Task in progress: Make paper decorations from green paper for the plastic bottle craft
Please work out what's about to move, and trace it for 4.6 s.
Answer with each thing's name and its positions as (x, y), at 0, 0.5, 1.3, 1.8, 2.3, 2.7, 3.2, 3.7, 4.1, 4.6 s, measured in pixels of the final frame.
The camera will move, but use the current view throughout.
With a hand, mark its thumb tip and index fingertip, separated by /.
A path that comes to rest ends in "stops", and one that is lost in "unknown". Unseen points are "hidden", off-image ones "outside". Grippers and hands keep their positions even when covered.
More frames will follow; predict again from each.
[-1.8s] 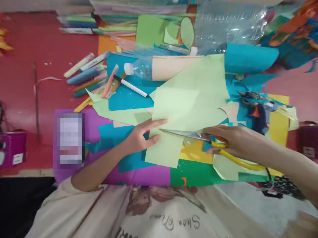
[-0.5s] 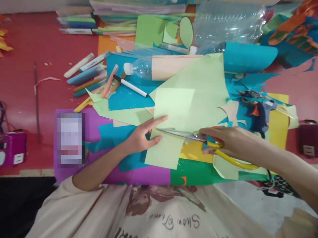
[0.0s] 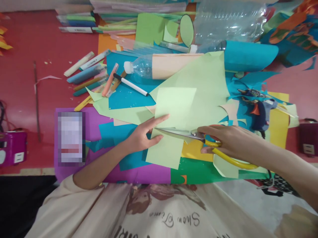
scissors with red and yellow handles: (203, 138) (202, 137) (218, 123) stops
light green paper square: (175, 108) (175, 108) (145, 92) (165, 112) (164, 124) (167, 130) (166, 130) (166, 127) (166, 127) (166, 130)
light green paper rectangle: (164, 150) (164, 149) (148, 138) stops
left hand: (162, 136)/(169, 116) (161, 135)/(171, 116) (139, 104)/(138, 99) (167, 123)/(168, 96) (157, 111)/(156, 108) (164, 118)/(166, 115) (163, 119)/(169, 117) (167, 122)/(167, 118) (168, 122)/(166, 120) (169, 123)/(167, 122)
right hand: (196, 148)/(196, 136) (195, 146)/(197, 137) (222, 128)/(217, 122) (170, 119)/(165, 112) (176, 114)/(178, 111) (176, 115)/(176, 115) (172, 118)/(168, 118) (169, 121)/(167, 118) (169, 120)/(167, 122) (169, 122)/(166, 123)

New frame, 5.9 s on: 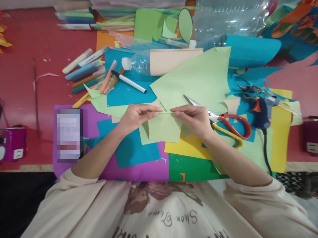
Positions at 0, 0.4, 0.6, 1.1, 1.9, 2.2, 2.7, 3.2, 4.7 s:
left hand: (161, 114)/(163, 111) (159, 113)/(163, 109) (162, 116)/(164, 113) (162, 116)/(163, 114) (162, 116)/(163, 113) (160, 114)/(161, 113) (166, 120)/(165, 120) (161, 115)/(161, 114) (163, 117)/(163, 117)
right hand: (171, 114)/(169, 112) (171, 113)/(169, 111) (170, 115)/(168, 113) (171, 114)/(168, 114) (170, 114)/(169, 115) (170, 114)/(170, 115) (167, 119)/(164, 121) (171, 115)/(170, 115) (168, 118)/(166, 117)

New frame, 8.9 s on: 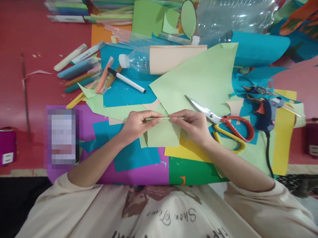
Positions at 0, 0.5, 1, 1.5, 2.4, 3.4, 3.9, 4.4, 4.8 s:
right hand: (170, 119)/(167, 119) (171, 117)/(169, 116) (171, 118)/(169, 116) (170, 120)/(168, 118) (171, 120)/(169, 117) (170, 120)/(167, 120) (171, 120)/(168, 118) (168, 120)/(167, 111) (169, 120)/(167, 119)

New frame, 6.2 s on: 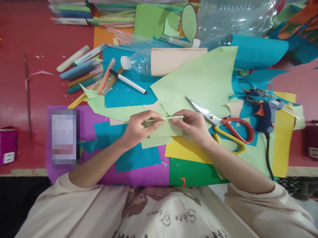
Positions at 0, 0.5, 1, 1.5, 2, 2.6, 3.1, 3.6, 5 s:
light green paper square: (165, 127) (173, 127) (178, 126) (177, 130) (176, 127) (175, 127) (174, 127) (165, 125) (166, 127)
left hand: (162, 122)/(165, 121) (166, 126)/(163, 122) (169, 132)/(164, 126) (171, 156)/(177, 110) (170, 149)/(171, 107) (171, 138)/(173, 108) (170, 141)/(176, 107) (160, 119)/(161, 114) (163, 121)/(164, 120)
right hand: (168, 120)/(170, 121) (171, 120)/(173, 121) (165, 125)/(172, 128) (168, 128)/(166, 128) (167, 124)/(165, 129) (166, 127)/(172, 135) (164, 130)/(171, 135) (169, 121)/(170, 110) (169, 121)/(167, 121)

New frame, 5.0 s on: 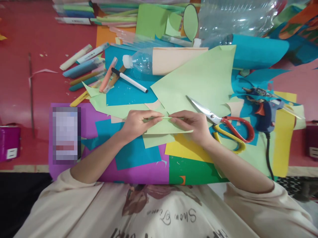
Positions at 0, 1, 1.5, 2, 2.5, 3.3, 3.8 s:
light green paper square: (167, 125) (166, 131) (166, 132) (166, 132) (166, 130) stops

